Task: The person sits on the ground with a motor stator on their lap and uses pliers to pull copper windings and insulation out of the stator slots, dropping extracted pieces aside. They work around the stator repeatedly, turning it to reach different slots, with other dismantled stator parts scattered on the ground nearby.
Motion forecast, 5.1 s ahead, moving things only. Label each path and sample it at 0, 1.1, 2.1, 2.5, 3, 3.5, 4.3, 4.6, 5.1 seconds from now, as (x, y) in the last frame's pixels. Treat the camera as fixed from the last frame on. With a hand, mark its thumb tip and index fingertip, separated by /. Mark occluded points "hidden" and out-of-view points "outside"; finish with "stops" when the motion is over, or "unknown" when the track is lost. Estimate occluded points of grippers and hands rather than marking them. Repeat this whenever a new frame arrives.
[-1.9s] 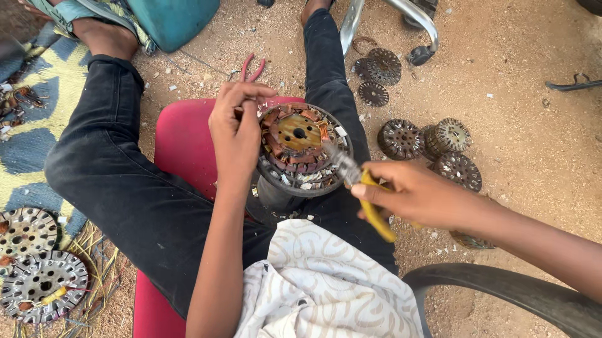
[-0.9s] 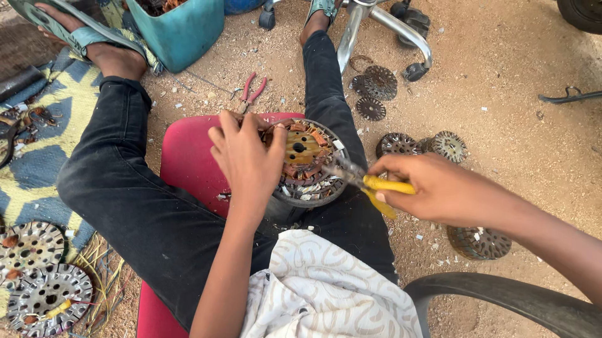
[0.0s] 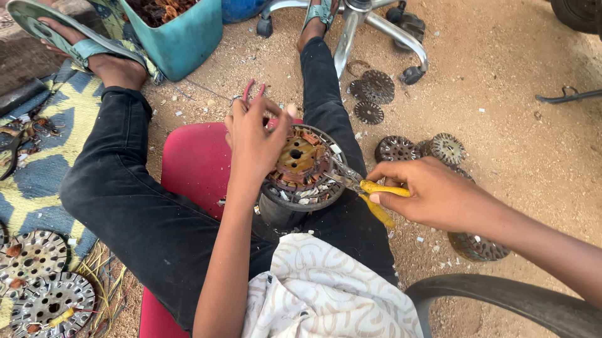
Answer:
yellow-handled pliers: (364, 188) (351, 178) (348, 189) (352, 192) (366, 183) (355, 197) (375, 166) (371, 165) (368, 191)
small clump of copper wire: hidden hidden hidden hidden (342, 166) (261, 123) (278, 134) (281, 137) (222, 121)
left hand: (292, 114)/(280, 115) (304, 123)/(292, 120) (300, 125)/(286, 122) (296, 124)/(284, 122) (356, 158)/(349, 150) (279, 106)/(270, 113) (283, 124)/(268, 137) (286, 125)/(267, 137) (237, 101)/(246, 125)
right hand: (362, 198)/(363, 179) (345, 190)/(365, 183) (339, 203)/(357, 202) (341, 203)/(356, 200) (349, 196)/(346, 195) (344, 200)/(342, 213) (371, 149)/(357, 168) (371, 153)/(355, 175) (358, 206)/(391, 217)

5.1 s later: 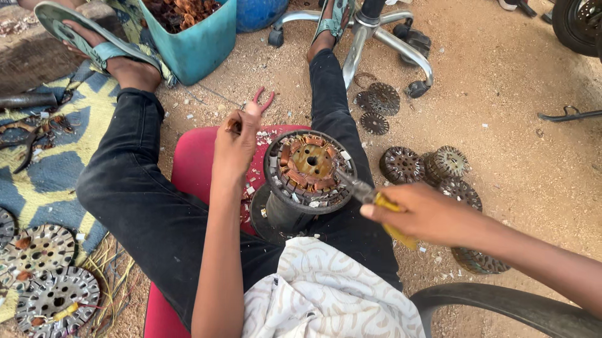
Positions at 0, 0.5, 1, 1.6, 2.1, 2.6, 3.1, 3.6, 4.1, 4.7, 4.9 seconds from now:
yellow-handled pliers: (374, 198) (359, 212) (371, 197) (371, 185) (371, 180) (368, 187) (361, 192) stops
small clump of copper wire: (234, 126) hidden hidden hidden hidden hidden hidden hidden (309, 172) stops
left hand: (250, 107)/(256, 130) (288, 121)/(293, 129) (302, 127)/(292, 135) (300, 127)/(288, 122) (320, 126)/(308, 122) (322, 128)/(316, 125) (325, 134)/(322, 127) (324, 136)/(320, 130) (330, 175)/(329, 165) (327, 179)/(322, 171) (324, 179)/(318, 170)
right hand: (364, 213)/(395, 225) (349, 224)/(381, 232) (358, 206)/(378, 214) (366, 197)/(384, 200) (373, 197)/(366, 176) (365, 195)/(361, 174) (352, 201)/(361, 185) (360, 205)/(360, 188) (368, 205)/(369, 190) (369, 202)/(370, 191) (361, 203)/(369, 192)

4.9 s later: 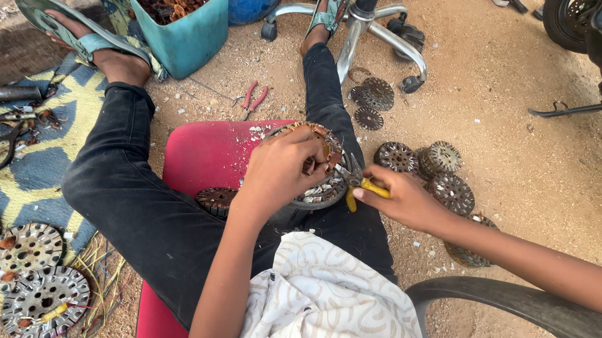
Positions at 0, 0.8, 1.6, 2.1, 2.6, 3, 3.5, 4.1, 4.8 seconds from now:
yellow-handled pliers: (358, 181) (357, 196) (393, 177) (395, 161) (418, 145) (427, 145) (424, 146) (427, 144) (434, 143)
small clump of copper wire: (309, 166) (304, 167) (316, 171) (319, 169) (335, 181) (354, 195) (346, 186) (313, 164) (338, 183)
copper winding piece: hidden (333, 161) (375, 163) (357, 142) (373, 157) (381, 153) (378, 154) stops
left hand: (321, 171)/(315, 162) (325, 175)/(313, 161) (357, 193)/(356, 135) (358, 170)/(346, 128) (366, 182)/(364, 145) (371, 171)/(371, 160) (367, 164)/(360, 157) (346, 155)/(335, 142) (363, 166)/(353, 157)
right hand: (357, 195)/(364, 185) (353, 191)/(351, 209) (371, 188)/(371, 154) (375, 172)/(372, 169) (388, 165)/(395, 155) (390, 162)/(402, 153) (387, 167)/(399, 156) (391, 161)/(404, 150) (396, 158)/(410, 146)

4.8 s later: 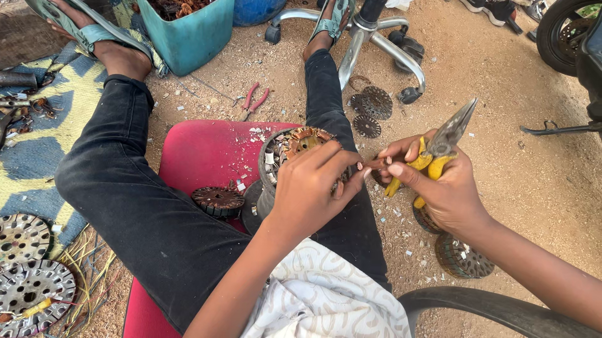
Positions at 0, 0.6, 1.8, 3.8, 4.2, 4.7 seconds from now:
yellow-handled pliers: (434, 154) (431, 161) (433, 162) (411, 157) (376, 189) (366, 193)
stator with copper windings: (311, 150) (311, 150) (311, 150) (311, 150) (316, 155) (302, 138)
left hand: (363, 173)/(354, 164) (368, 181)/(373, 168) (354, 179)/(358, 158) outside (318, 137)/(316, 125) (280, 127)/(268, 124)
right hand: (395, 167)/(410, 156) (391, 176)/(408, 165) (393, 174)/(405, 165) (391, 163)/(385, 162) (360, 211)/(378, 211) (365, 206)/(370, 188)

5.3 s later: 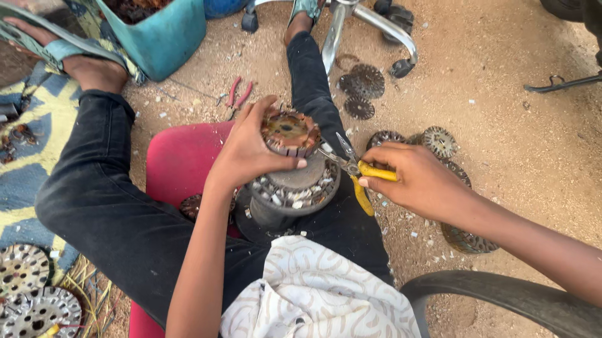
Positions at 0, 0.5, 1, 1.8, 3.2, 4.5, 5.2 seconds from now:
yellow-handled pliers: (358, 170) (357, 176) (363, 179) (346, 180) (384, 175) (366, 196) (360, 198)
stator with copper windings: (288, 132) (286, 156) (289, 161) (287, 164) (284, 152) stops
copper winding piece: hidden hidden hidden (315, 162) (364, 160) (318, 144) (321, 151)
left hand: (303, 165)/(273, 95) (300, 195)/(279, 124) (308, 124)/(302, 133) (295, 121)/(301, 143) (364, 197)/(351, 145) (324, 158)/(311, 119) (328, 167)/(322, 135)
right hand: (362, 184)/(365, 165) (358, 190)/(360, 165) (372, 191)/(371, 174) (344, 191)/(352, 182) (370, 192)/(359, 182) (357, 193)/(333, 204) (356, 197)/(345, 217)

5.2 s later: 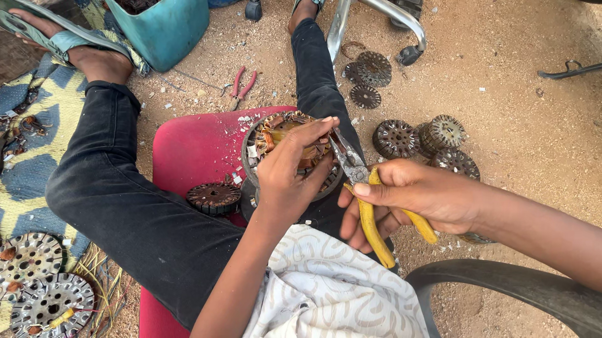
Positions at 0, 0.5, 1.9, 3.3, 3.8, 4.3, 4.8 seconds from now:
yellow-handled pliers: (365, 186) (363, 182) (354, 201) (364, 158) (365, 144) (355, 158) (344, 155)
copper winding piece: (326, 139) (323, 137) (57, 273) hidden hidden hidden hidden
left hand: (333, 155)/(327, 122) (325, 151)/(320, 114) (133, 257)/(33, 293) (286, 106)/(270, 102) (287, 105)/(288, 91) (277, 96)/(279, 98) (278, 90)/(285, 101)
right hand: (361, 184)/(350, 205) (357, 182)/(347, 195) (347, 208)/(339, 216) (372, 169)/(367, 145) (372, 153)/(360, 131) (361, 172)/(358, 153) (333, 164)/(350, 156)

